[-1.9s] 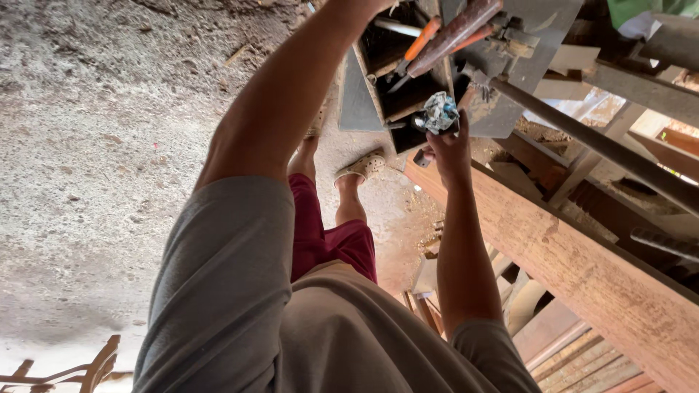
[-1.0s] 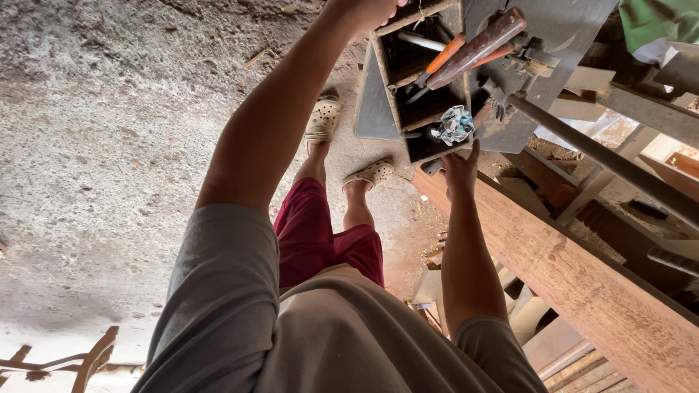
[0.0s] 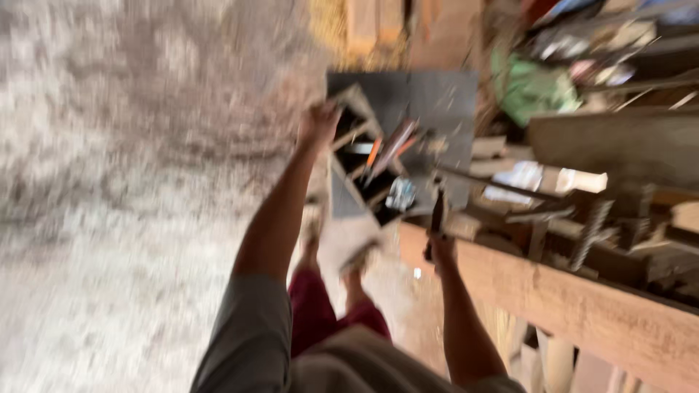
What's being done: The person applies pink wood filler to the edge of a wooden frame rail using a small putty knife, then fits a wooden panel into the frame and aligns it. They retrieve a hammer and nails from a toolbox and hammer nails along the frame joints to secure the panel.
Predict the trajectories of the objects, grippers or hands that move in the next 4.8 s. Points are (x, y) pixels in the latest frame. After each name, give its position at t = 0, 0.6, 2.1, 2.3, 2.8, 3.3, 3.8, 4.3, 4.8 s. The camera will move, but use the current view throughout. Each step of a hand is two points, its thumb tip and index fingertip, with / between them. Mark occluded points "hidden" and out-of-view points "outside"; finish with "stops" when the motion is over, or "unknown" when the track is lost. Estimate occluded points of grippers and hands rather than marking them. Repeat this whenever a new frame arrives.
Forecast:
claw hammer with wooden handle: (437, 216) (438, 255) (394, 178) (395, 198) (396, 230) (462, 335) outside outside outside
left hand: (352, 92)/(346, 95) (353, 116)/(356, 119) (333, 140)/(336, 134) (335, 135)/(335, 134) (339, 128)/(341, 137) (393, 340)/(401, 332) outside outside outside
right hand: (423, 224)/(427, 230) (420, 270)/(422, 263) (377, 228)/(382, 210) (379, 245)/(384, 228) (380, 270)/(385, 254) (410, 350)/(420, 344) outside outside outside

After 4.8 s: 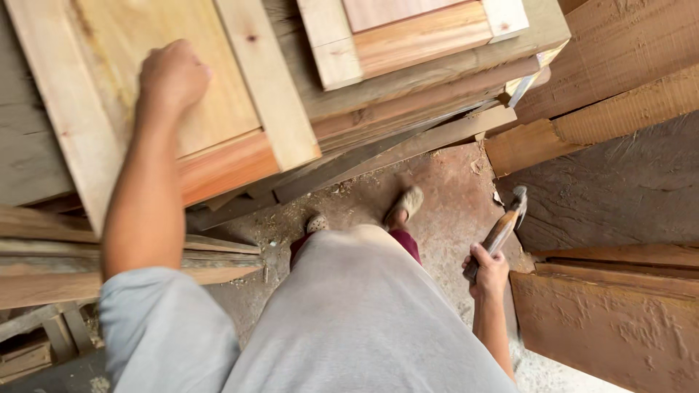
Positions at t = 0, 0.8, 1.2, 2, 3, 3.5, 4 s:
claw hammer with wooden handle: (497, 235) (624, 43) (634, 44) (571, 28) (546, 10) outside (579, 29)
left hand: (205, 73)/(192, 68) (468, 19)/(471, 18) (476, 19)/(478, 15) (481, 23)/(480, 23) (477, 26)/outside (477, 27)/outside (493, 57)/(463, 34)
right hand: (475, 244)/(480, 245) (598, 68)/(614, 52) (606, 78)/(626, 52) (568, 57)/outside (576, 34)/outside (578, 13)/outside (584, 56)/outside

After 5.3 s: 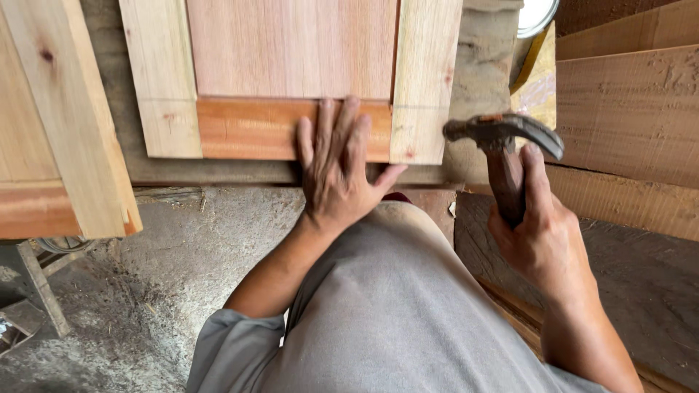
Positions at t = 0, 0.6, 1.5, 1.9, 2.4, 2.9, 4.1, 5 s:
claw hammer with wooden handle: (505, 175) (511, 189) (513, 173) (494, 148) (531, 163) (476, 150) (448, 131) (505, 182)
left hand: (404, 166)/(358, 117) (407, 167)/(371, 133) (423, 175)/(418, 143) (415, 157)/(419, 138) (414, 157)/(417, 141) (412, 150)/(417, 134) (408, 137)/(412, 122) unknown
right hand: (497, 208)/(537, 144) (498, 214)/(534, 157) (514, 204)/(547, 138) (508, 187)/(536, 120) (498, 188)/(559, 124) (487, 185)/(523, 120) (481, 171)/(507, 106) (476, 199)/(523, 142)

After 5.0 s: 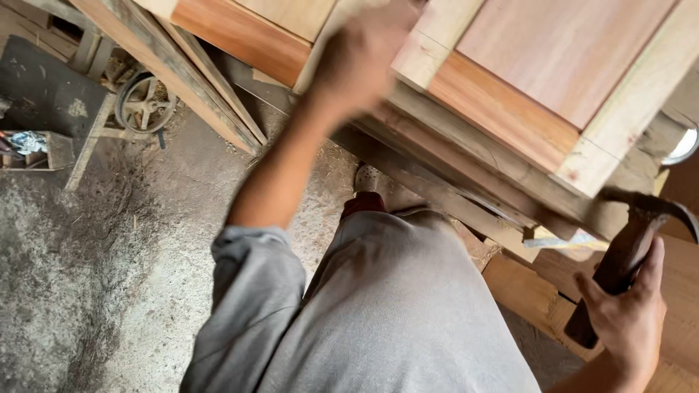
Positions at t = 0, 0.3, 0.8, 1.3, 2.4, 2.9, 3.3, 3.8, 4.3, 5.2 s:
claw hammer with wooden handle: (623, 262) (610, 264) (598, 270) (571, 173) (514, 105) (494, 82) (485, 94) (523, 132) (513, 148) (513, 96)
single small nail: hidden hidden outside hidden (439, 68) stops
right hand: (580, 267)/(661, 235) (572, 270)/(654, 255) (565, 277)/(649, 257) (542, 206)/(604, 155) (505, 146)/(545, 74) (505, 127)/(532, 56) (506, 145)/(530, 72) (504, 170)/(541, 125) (501, 175)/(542, 122) (507, 132)/(545, 64)

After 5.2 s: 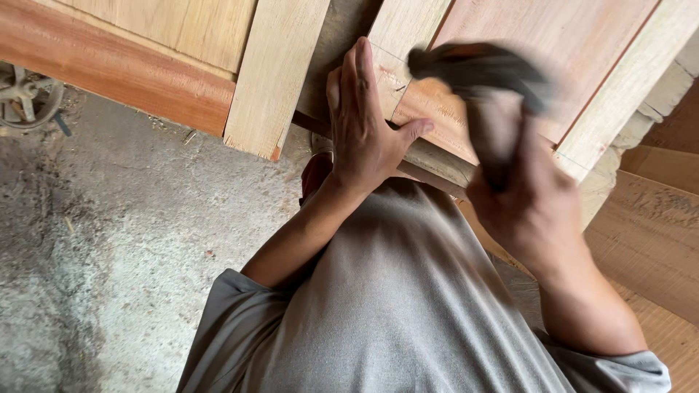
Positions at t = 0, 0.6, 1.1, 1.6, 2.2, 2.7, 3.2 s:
claw hammer with wooden handle: (494, 131) (535, 134) (463, 129) (449, 130) (271, 157) outside outside
wooden door frame with pinkish panel: (552, 44) (552, 44) (552, 44) (552, 44) (552, 44) (552, 44) outside
left hand: (436, 129)/(359, 46) (436, 120)/(363, 42) (442, 118)/(371, 39) (441, 112)/(376, 34) (270, 76)/(281, 62) outside outside
right hand: (484, 163)/(534, 97) (498, 164)/(557, 103) (486, 171)/(513, 99) (468, 174)/(504, 109) (431, 199)/(475, 145) (601, 164)/(641, 146) (637, 51)/(674, 55)

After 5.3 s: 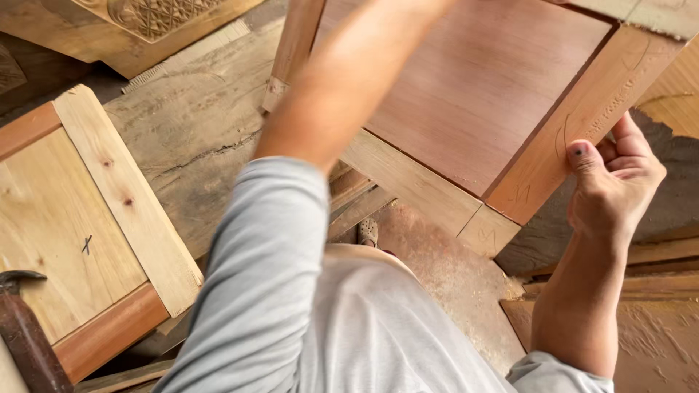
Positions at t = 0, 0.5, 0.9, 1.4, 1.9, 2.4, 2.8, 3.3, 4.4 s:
wooden door frame with pinkish panel: (464, 82) (413, 121) (368, 130) (317, 141) (309, 127) (289, 113) (284, 114) (286, 116) (298, 115)
right hand: (575, 132)/(598, 96) (505, 179)/(506, 163) (412, 195)/(411, 188) (371, 208)/(360, 203) (417, 110)/(417, 103) (367, 72)/(369, 65) (395, 138)/(373, 71) (392, 138)/(375, 73) (384, 157)/(402, 87)

